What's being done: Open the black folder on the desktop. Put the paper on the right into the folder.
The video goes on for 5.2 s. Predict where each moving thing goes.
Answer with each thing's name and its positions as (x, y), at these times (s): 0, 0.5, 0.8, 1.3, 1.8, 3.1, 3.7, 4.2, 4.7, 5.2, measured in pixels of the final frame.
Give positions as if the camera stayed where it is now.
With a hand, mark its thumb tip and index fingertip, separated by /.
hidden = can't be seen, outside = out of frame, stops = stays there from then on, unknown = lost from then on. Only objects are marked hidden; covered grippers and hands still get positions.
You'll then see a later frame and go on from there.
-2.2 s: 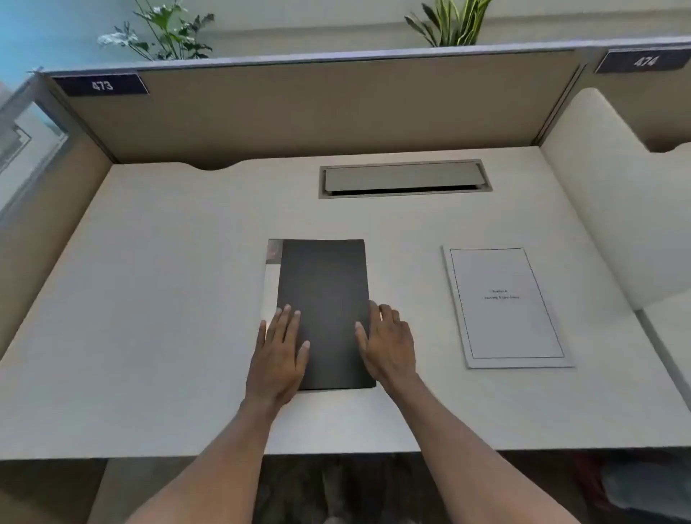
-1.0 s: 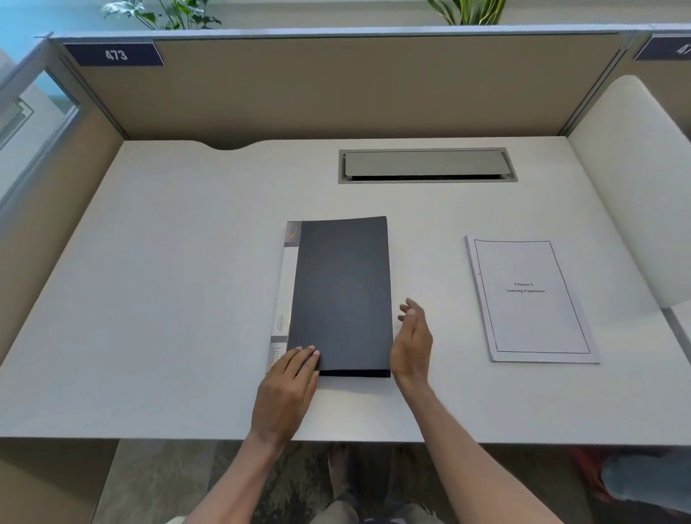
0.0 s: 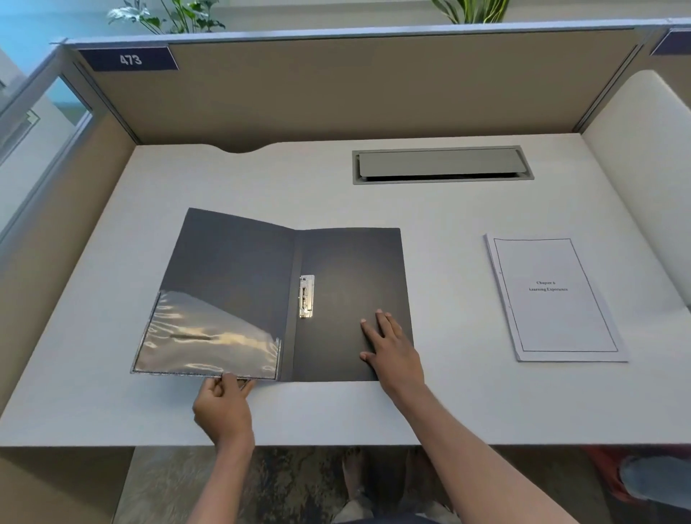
left hand: (228, 377)/(231, 397) (233, 380)/(236, 387) (238, 378)/(227, 345) (282, 298)/(271, 270) (284, 303)/(272, 270) (283, 302)/(272, 270) (285, 299)/(270, 265) (304, 273)/(297, 257) (448, 276)/(437, 258) (520, 298)/(494, 280)
right hand: (363, 350)/(365, 315) (364, 350)/(365, 317) (364, 350)/(365, 316) (313, 310)/(339, 287) (298, 308)/(334, 287) (303, 264)/(297, 266) (323, 264)/(300, 252) (344, 262)/(339, 239) (496, 281)/(505, 260) (578, 297)/(598, 280)

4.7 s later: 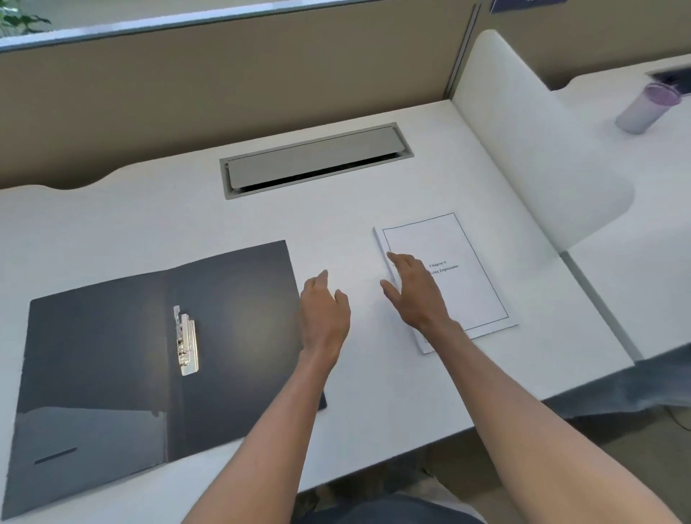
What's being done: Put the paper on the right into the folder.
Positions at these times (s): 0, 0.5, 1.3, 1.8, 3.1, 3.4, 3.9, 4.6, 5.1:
white printed paper stack: (448, 278) (442, 278) (443, 281) (441, 273) (262, 316) (267, 315) (253, 323) (255, 327) (254, 329)
left hand: (335, 290)/(322, 270) (413, 291)/(388, 276) (422, 279)/(417, 278) (408, 274)/(411, 257) (157, 327)/(161, 319) (173, 331)/(169, 325) (172, 335)/(173, 325) (170, 341)/(179, 326) (170, 340)/(179, 327)
right hand: (386, 281)/(392, 254) (467, 274)/(482, 252) (469, 283)/(492, 270) (476, 255)/(483, 248) (282, 306)/(276, 300) (284, 307)/(278, 301) (269, 314)/(267, 309) (272, 319)/(267, 316) (278, 306)/(284, 310)

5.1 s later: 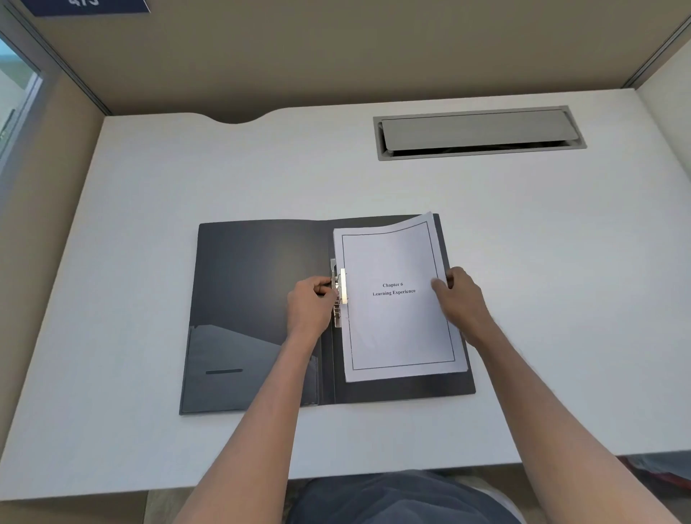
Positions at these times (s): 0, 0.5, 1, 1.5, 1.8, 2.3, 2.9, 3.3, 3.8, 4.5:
left hand: (327, 291)/(332, 280) (332, 291)/(336, 282) (318, 262)/(322, 249) (360, 233)/(370, 226) (362, 233)/(375, 227) (363, 238)/(375, 232) (362, 234)/(374, 227) (361, 235)/(377, 227) (362, 234)/(375, 229) (324, 266)/(315, 273)
right hand: (437, 281)/(442, 286) (450, 292)/(442, 293) (444, 284)/(445, 276) (422, 376)/(416, 373) (407, 388)/(401, 379) (403, 396)/(396, 386) (463, 310)/(460, 297) (455, 314)/(448, 302) (434, 313)/(447, 291) (378, 339)/(374, 295)

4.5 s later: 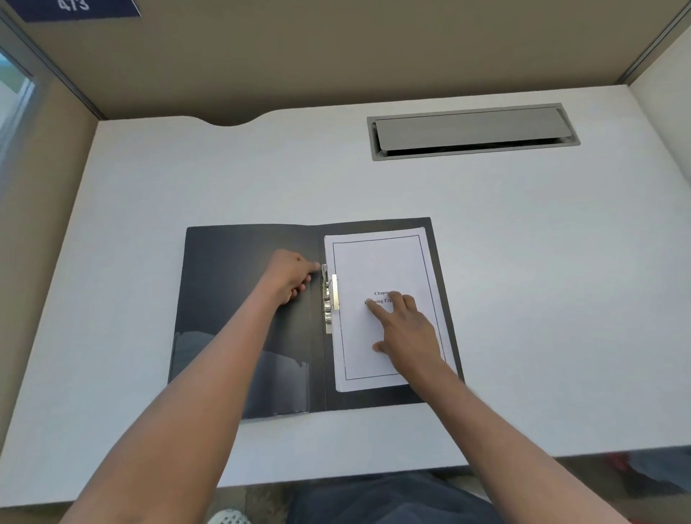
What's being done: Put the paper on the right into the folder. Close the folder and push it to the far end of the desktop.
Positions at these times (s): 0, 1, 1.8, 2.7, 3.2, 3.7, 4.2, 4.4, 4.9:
left hand: (319, 267)/(310, 274) (335, 304)/(325, 303) (335, 322)/(310, 341) (336, 320)/(317, 343) (326, 341)/(319, 340) (324, 351)/(318, 343) (253, 295)/(245, 280) (212, 296)/(181, 292) (168, 270)/(172, 285)
right hand: (375, 339)/(370, 295) (375, 340)/(370, 295) (376, 339)/(371, 295) (374, 340)/(371, 296) (430, 337)/(442, 312) (431, 344)/(442, 319) (391, 341)/(407, 304) (370, 357)/(377, 317) (374, 360)/(379, 322)

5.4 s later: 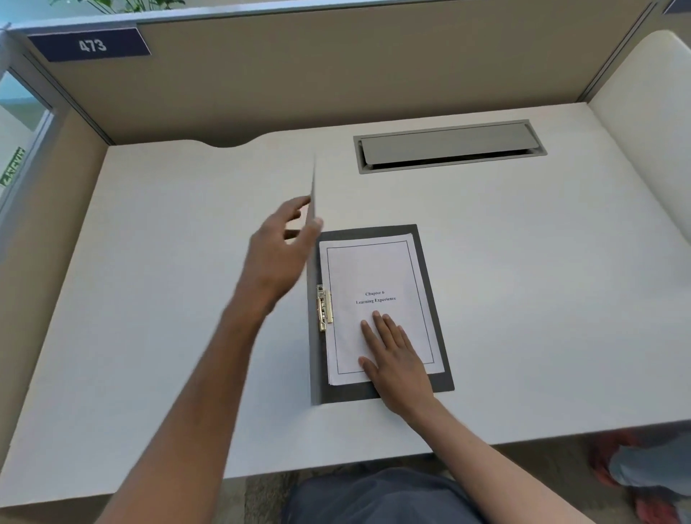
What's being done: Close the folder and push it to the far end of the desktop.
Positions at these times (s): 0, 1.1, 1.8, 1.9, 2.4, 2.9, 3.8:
black clip folder: (351, 311) (378, 318) (370, 320) (371, 319) (385, 316) (365, 300) (304, 199)
left hand: (315, 219)/(314, 199) (382, 307)/(365, 272) (338, 309)/(324, 307) (334, 308)/(322, 301) (330, 310)/(323, 298) (323, 294)/(308, 281) (268, 189)/(256, 187)
right hand: (365, 353)/(370, 317) (411, 336)/(436, 306) (413, 336)/(432, 305) (413, 337)/(432, 305) (419, 324)/(442, 297) (399, 300)/(425, 264) (328, 193)/(348, 179)

